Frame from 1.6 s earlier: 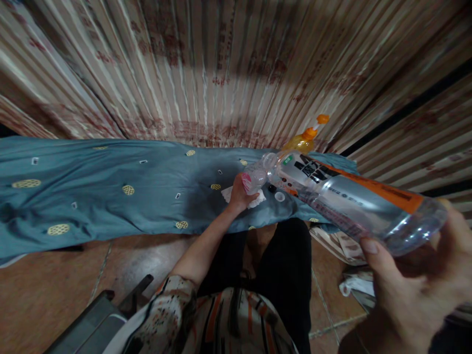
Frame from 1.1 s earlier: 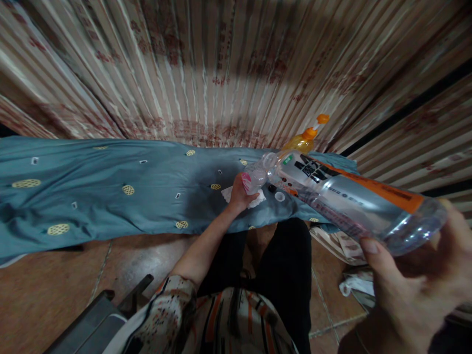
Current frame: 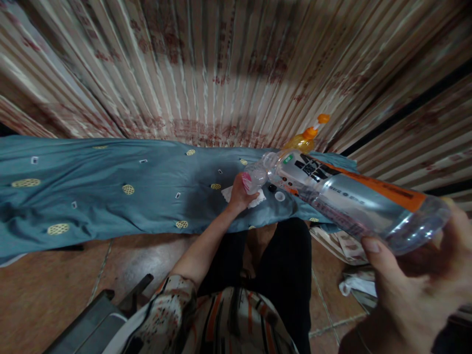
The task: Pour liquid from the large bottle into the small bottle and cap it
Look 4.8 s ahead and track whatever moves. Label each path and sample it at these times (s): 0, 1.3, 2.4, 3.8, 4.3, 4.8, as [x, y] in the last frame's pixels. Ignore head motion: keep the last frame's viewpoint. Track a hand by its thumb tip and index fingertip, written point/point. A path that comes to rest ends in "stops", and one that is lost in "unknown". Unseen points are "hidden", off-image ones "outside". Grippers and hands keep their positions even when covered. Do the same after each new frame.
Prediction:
large clear bottle with orange and silver label: [355, 199] [355, 198] [331, 202] [319, 201] [324, 197] [330, 168]
left hand: [257, 194]/[248, 176] [258, 194]/[250, 177] [258, 194]/[246, 174] [322, 206]/[309, 199] [328, 202]/[315, 196] [261, 210]/[248, 190]
right hand: [344, 244]/[452, 207] [345, 245]/[447, 206] [359, 233]/[378, 214] [362, 253]/[320, 224] [370, 227]/[347, 200] [376, 182]/[353, 170]

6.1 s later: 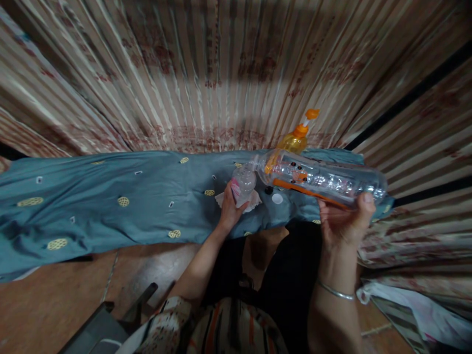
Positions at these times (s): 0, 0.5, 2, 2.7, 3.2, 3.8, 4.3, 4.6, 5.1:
large clear bottle with orange and silver label: [321, 178] [328, 178] [337, 178] [342, 176] [344, 175] stops
right hand: [366, 193]/[348, 180] [368, 193]/[355, 179] [374, 192]/[371, 182] [377, 194]/[388, 189] [372, 195]/[380, 188] stops

